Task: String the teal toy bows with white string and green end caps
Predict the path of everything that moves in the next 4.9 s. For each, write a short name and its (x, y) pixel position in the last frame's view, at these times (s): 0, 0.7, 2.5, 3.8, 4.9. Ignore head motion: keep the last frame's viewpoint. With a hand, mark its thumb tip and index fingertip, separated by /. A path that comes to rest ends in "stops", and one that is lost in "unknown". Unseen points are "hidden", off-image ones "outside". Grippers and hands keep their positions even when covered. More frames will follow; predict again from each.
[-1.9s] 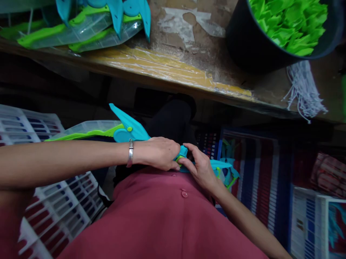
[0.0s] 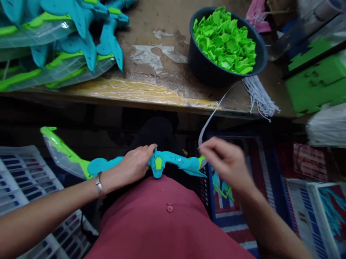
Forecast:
teal toy bow with green tips: (158, 161) (162, 167) (148, 158) (143, 159) (150, 161)
green plastic cap: (158, 163) (163, 169) (147, 161) (141, 164) (148, 166)
white string: (213, 114) (165, 150) (261, 164) (220, 132) (211, 132)
left hand: (147, 164)/(158, 147) (158, 162)/(164, 153) (143, 160)/(145, 144) (133, 166)/(141, 145) (142, 166)/(150, 149)
right hand: (203, 146)/(201, 150) (165, 157)/(168, 163) (336, 150)/(338, 141) (227, 134)/(223, 137) (215, 134)/(213, 134)

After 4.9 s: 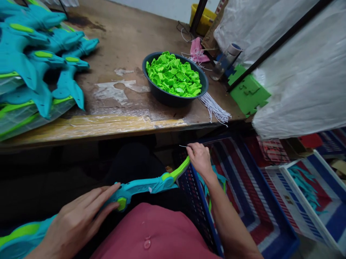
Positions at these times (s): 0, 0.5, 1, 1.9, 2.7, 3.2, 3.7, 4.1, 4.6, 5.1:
teal toy bow with green tips: (124, 196) (132, 194) (141, 192) (120, 200) (108, 188) (104, 191) (104, 191) (107, 188) (104, 194) (158, 213)
green plastic cap: (122, 204) (131, 200) (141, 197) hidden hidden hidden hidden hidden hidden hidden
white string: (184, 146) (188, 153) (192, 161) (100, 189) (86, 239) (57, 254) (68, 245) (69, 243) (129, 216) (174, 196)
left hand: (113, 207)/(120, 184) (116, 195)/(120, 180) (9, 181)/(25, 175) (80, 206)/(82, 210) (88, 231)/(75, 218) (91, 241)/(79, 226) (93, 237)/(80, 223) (98, 229)/(84, 218) (86, 235)/(89, 209) (107, 198)/(109, 176)

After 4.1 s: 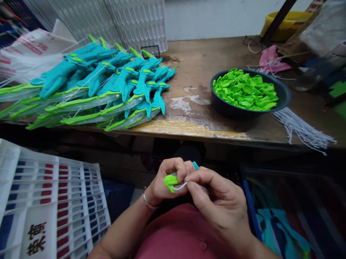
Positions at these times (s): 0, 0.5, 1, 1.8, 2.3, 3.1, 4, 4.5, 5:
teal toy bow with green tips: (194, 168) (193, 170) (237, 202) (198, 198) (202, 195) (204, 198) (205, 199) (204, 199) (206, 197)
white string: (181, 187) (216, 190) (256, 194) (185, 161) (186, 165) (190, 173) (193, 172) (232, 168) (229, 170)
left hand: (193, 189)/(176, 182) (189, 188)/(179, 177) (188, 176)/(190, 161) (179, 160)/(182, 167) (181, 163)/(184, 168) (186, 169)/(187, 177) (190, 169)/(190, 177) stops
right hand: (190, 183)/(185, 189) (183, 186)/(175, 185) (190, 168)/(184, 160) (188, 172)/(182, 173) (184, 166)/(187, 172) (192, 173)/(188, 174) (195, 170)/(197, 181) (198, 171)/(191, 173) (196, 172)/(193, 179)

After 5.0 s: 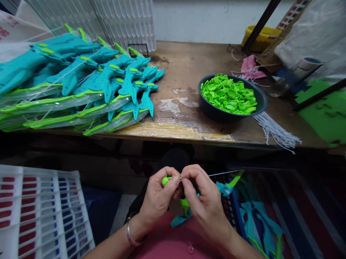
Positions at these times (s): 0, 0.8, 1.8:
teal toy bow with green tips: (195, 203) (197, 199) (202, 198)

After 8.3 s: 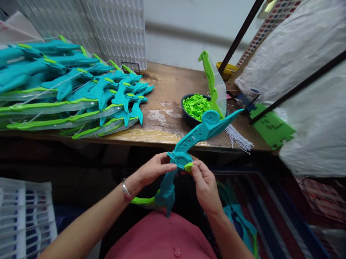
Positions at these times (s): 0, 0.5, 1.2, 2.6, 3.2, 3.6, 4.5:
teal toy bow with green tips: (180, 158) (184, 160) (185, 160) (185, 165) (186, 166) (186, 158) (156, 135)
left hand: (179, 164)/(180, 160) (182, 162)/(180, 164) (184, 164)/(182, 165) (188, 168)/(184, 169) (188, 169)/(183, 170) (184, 158)/(183, 150) (159, 144)/(170, 143)
right hand: (192, 165)/(187, 170) (198, 168)/(195, 171) (193, 172)/(195, 165) (190, 170)/(191, 166) (190, 171)/(191, 167) (188, 170)/(191, 160) (204, 117)/(202, 117)

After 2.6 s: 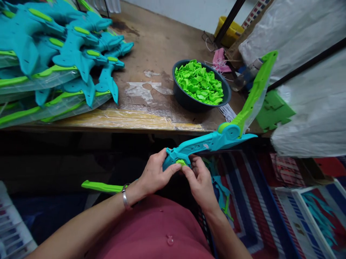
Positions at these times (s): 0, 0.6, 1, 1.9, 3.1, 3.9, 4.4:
teal toy bow with green tips: (177, 158) (179, 158) (178, 152) (134, 123) (166, 190) (162, 189) (165, 188)
green plastic cap: hidden hidden hidden hidden (172, 188) (162, 191) (165, 190)
left hand: (181, 163)/(175, 162) (181, 163)/(175, 164) (177, 153)/(175, 140) (139, 139)/(157, 134) (159, 200)/(157, 193) (156, 196)/(154, 193) (164, 201)/(154, 196)
right hand: (183, 165)/(184, 157) (183, 165)/(184, 158) (182, 168)/(185, 153) (200, 94)/(198, 95) (174, 188)/(170, 183) (165, 188)/(163, 189) (164, 190)/(164, 176)

